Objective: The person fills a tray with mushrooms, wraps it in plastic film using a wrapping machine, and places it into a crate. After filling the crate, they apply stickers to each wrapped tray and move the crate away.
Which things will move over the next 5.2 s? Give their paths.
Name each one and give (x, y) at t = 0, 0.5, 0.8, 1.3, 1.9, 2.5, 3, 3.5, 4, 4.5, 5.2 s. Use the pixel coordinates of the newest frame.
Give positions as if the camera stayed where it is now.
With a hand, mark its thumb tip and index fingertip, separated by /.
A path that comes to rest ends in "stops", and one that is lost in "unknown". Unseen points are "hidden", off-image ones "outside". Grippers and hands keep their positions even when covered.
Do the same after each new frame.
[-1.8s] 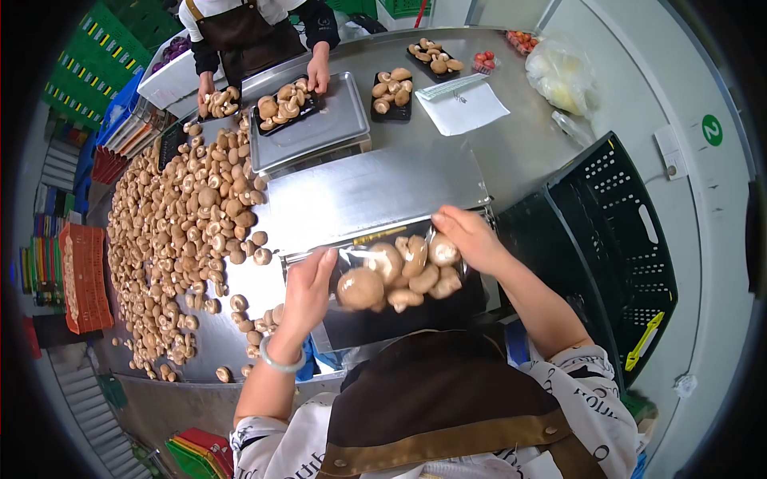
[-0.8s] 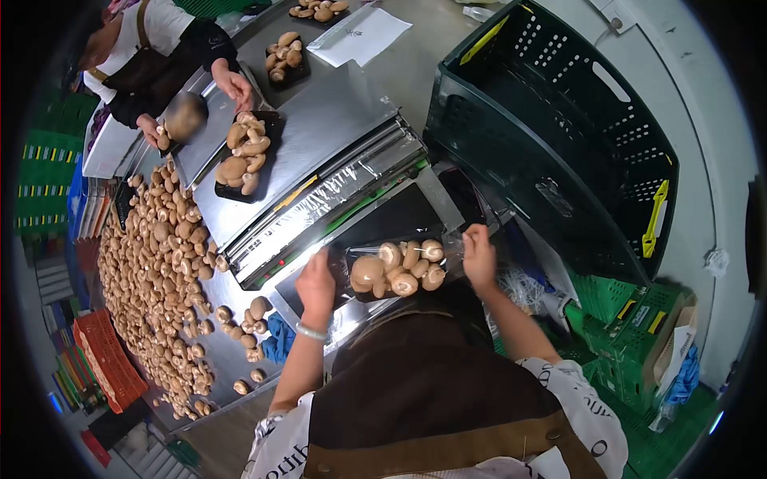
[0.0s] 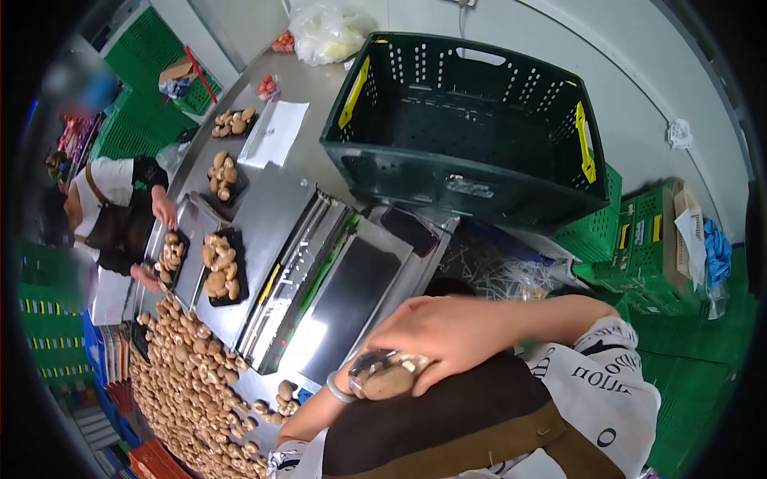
black tray of mushrooms: (387, 374) (426, 88) (392, 117) stops
black tray of mushrooms: (223, 266) (223, 266) (223, 266) (217, 257) (224, 268) (224, 268) (260, 270) (259, 291) (338, 318) (346, 320) (412, 333)
clear plastic wrapping film: (297, 281) (297, 281) (297, 281) (297, 281) (297, 281) (241, 286) (264, 266) (267, 286) (301, 284) stops
left hand: (412, 350)/(423, 322) (425, 175)/(420, 144) (409, 179)/(415, 147) (219, 255)/(199, 250) (209, 313)/(200, 312) (172, 341)/(182, 345) (218, 276)/(221, 277) (207, 307)/(225, 315) (294, 333)/(300, 341) (292, 356)/(284, 356) (381, 301)/(371, 280)
right hand: (421, 371)/(386, 330) (431, 83)/(433, 83) (394, 110)/(401, 112) (288, 99)/(282, 90) (283, 223)/(282, 205) (247, 190)/(256, 197) (241, 234)/(245, 226) (236, 238)/(254, 243) (333, 270)/(350, 268) (369, 259)/(368, 252) (398, 320)/(397, 325)

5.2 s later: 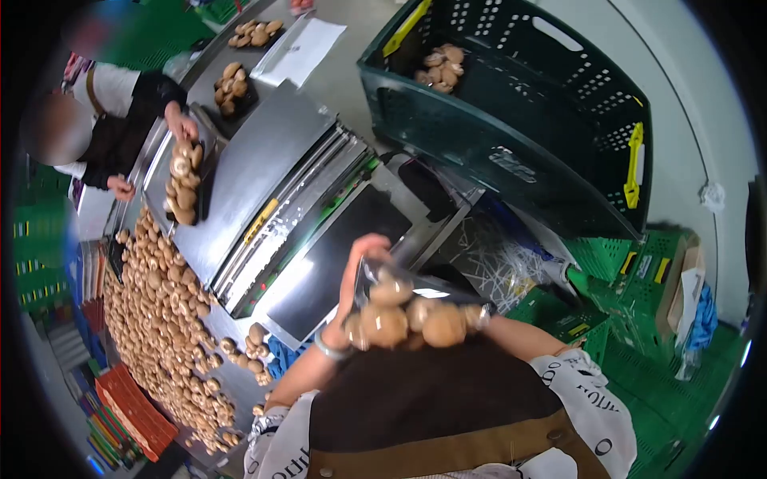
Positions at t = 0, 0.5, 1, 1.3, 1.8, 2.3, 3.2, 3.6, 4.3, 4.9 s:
black tray of mushrooms: (413, 314) (378, 294) (497, 93) (481, 95) (482, 94) (481, 77) stops
black tray of mushrooms: (186, 180) (186, 180) (186, 180) (186, 180) (186, 180) (207, 186) (238, 188) (238, 188) (244, 193) (253, 243)
clear plastic wrapping film: (300, 222) (300, 222) (300, 222) (300, 222) (300, 222) (300, 222) (300, 222) (295, 226) (258, 194) (253, 231)
left hand: (390, 274)/(384, 247) (424, 277)/(430, 249) (453, 41)/(447, 31) (449, 69)/(435, 80) (455, 61)/(453, 63) (219, 138)/(199, 133) (189, 239)/(181, 239) (239, 263)/(241, 274) (208, 198)/(209, 198) (196, 269)/(211, 279)
right hand: (405, 300)/(403, 307) (436, 295)/(407, 229) (517, 70)/(523, 79) (501, 76)/(509, 85) (502, 77)/(512, 93) (436, 41)/(436, 40) (274, 140)/(279, 121) (311, 174)/(325, 172) (239, 149)/(247, 145) (240, 182)/(265, 188)

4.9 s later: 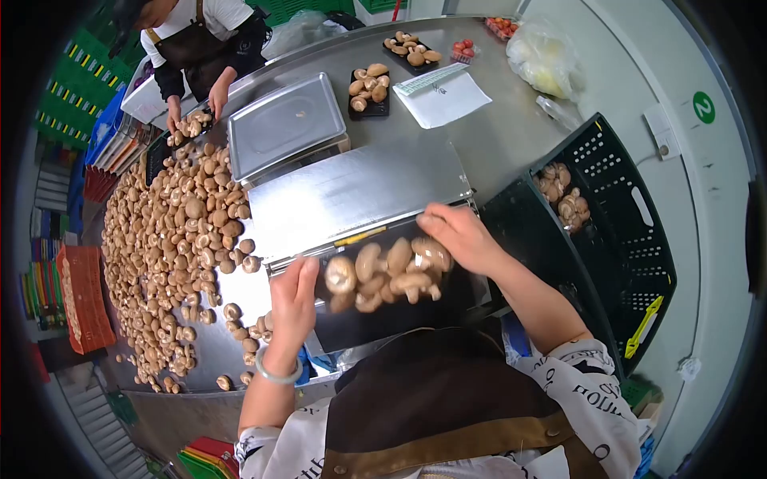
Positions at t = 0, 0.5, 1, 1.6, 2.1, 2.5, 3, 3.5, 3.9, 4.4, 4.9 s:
black tray of mushrooms: (383, 272) (403, 314) (430, 323) (523, 411) (659, 271) (598, 242) (587, 241) stops
black tray of mushrooms: (369, 91) (369, 91) (369, 91) (369, 91) (369, 91) (369, 91) (369, 91) (369, 91) (377, 98) (377, 142) (369, 186)
left hand: (314, 264)/(320, 278) (354, 305)/(347, 305) (373, 298)/(373, 291) (518, 400)/(531, 377) (518, 308)/(523, 304) (491, 254)/(491, 251) (365, 118)/(367, 118) (374, 112)/(372, 116) (372, 112)/(360, 111) (338, 178)/(326, 152) (361, 208)/(334, 169)
right hand: (421, 224)/(427, 236) (438, 278)/(442, 281) (493, 308)/(498, 306) (491, 364)/(486, 356) (649, 264)/(644, 249) (603, 238)/(599, 239) (622, 155)/(625, 147) (371, 57)/(377, 54) (388, 74)/(391, 74) (410, 134)/(415, 114) (396, 203)/(397, 173)

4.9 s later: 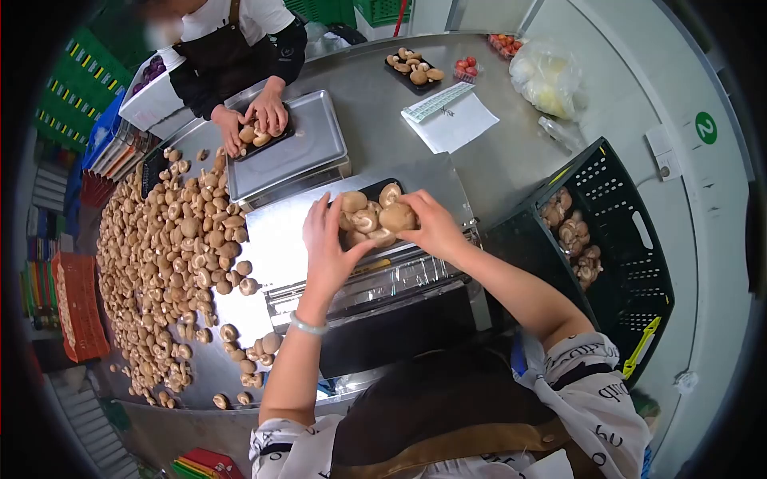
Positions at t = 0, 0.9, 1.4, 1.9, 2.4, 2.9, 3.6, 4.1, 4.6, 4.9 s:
black tray of mushrooms: (373, 217) (370, 217) (362, 222) (365, 226) (365, 226) (365, 226) (367, 250) (378, 295) (402, 335) (406, 342)
clear plastic wrapping film: (378, 280) (378, 280) (378, 280) (378, 280) (378, 280) (375, 278) (367, 250) (374, 290) (381, 280) (381, 280)
left hand: (365, 241)/(337, 201) (379, 197)/(381, 195) (302, 287)/(301, 286) (285, 354)/(282, 348) (304, 290)/(291, 278) (283, 291)/(286, 305) (322, 226)/(327, 229) (315, 295)/(324, 305) (357, 329)/(351, 331) (341, 342)/(336, 343)
right hand: (400, 235)/(402, 204) (401, 214)/(404, 199) (411, 227)/(412, 206) (453, 238)/(454, 221) (451, 246)/(451, 230) (459, 249)/(462, 260) (384, 205)/(390, 203) (426, 252)/(424, 254) (438, 307)/(441, 310) (470, 322)/(472, 316)

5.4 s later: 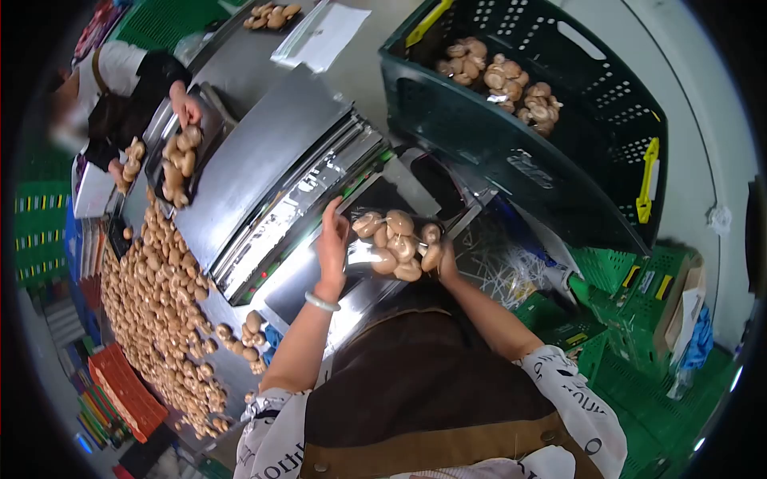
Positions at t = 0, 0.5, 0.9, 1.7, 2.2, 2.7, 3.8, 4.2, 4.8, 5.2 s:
black tray of mushrooms: (395, 243) (461, 340) (629, 119) (570, 131) stops
black tray of mushrooms: (181, 164) (181, 164) (181, 164) (181, 164) (222, 167) (252, 167) (236, 170) stops
left hand: (350, 231)/(348, 207) (474, 357)/(502, 318) (518, 172)/(530, 150) (517, 143)/(517, 105) (193, 166)/(181, 159) (218, 172)/(212, 155) (221, 236)/(208, 231) (229, 215)/(209, 212) (219, 204)/(206, 199) (224, 194)/(202, 205)
right hand: (433, 233)/(424, 230) (490, 302)/(477, 273) (647, 118)/(637, 106) (586, 107)/(596, 110) (304, 102)/(290, 81) (240, 157)/(234, 138) (292, 133)/(295, 116) (278, 148)/(276, 133) stops

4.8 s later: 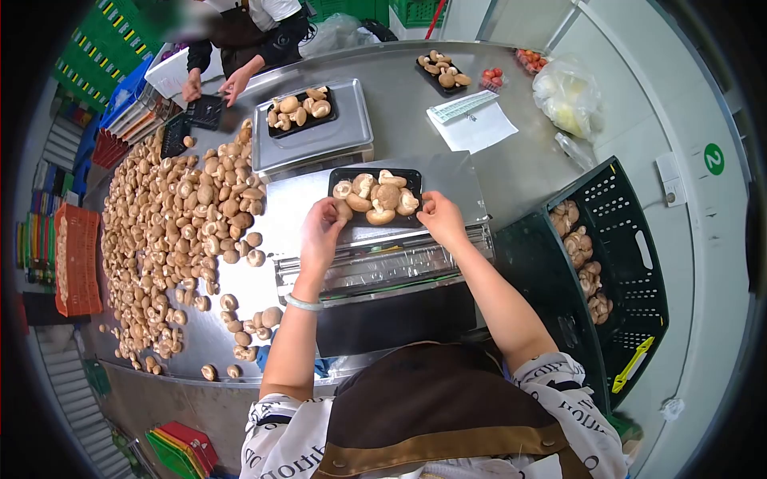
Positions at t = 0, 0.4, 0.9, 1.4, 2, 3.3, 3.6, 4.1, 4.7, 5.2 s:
black tray of mushrooms: (375, 198) (374, 198) (375, 210) (375, 211) (375, 211) (402, 322) (418, 339) (457, 356) (524, 400) (642, 330)
clear plastic wrapping film: (383, 266) (383, 266) (383, 266) (385, 268) (372, 196) (397, 263) (397, 263) (397, 263) (397, 263) hidden
left hand: (347, 221)/(338, 206) (356, 215)/(332, 209) (351, 229)/(336, 210) (324, 274)/(312, 280) (317, 172)/(322, 175) (360, 315)/(352, 314) (349, 319)/(345, 319) (454, 333)/(464, 314) (541, 400)/(555, 378) (598, 326)/(618, 324)
right hand: (420, 215)/(424, 199) (421, 216)/(422, 199) (421, 219)/(422, 203) (445, 252)/(457, 253) (420, 151)/(420, 152) (443, 301)/(449, 299) (492, 327)/(497, 325) (460, 353)/(456, 349) (552, 418)/(560, 380) (648, 325)/(664, 325)

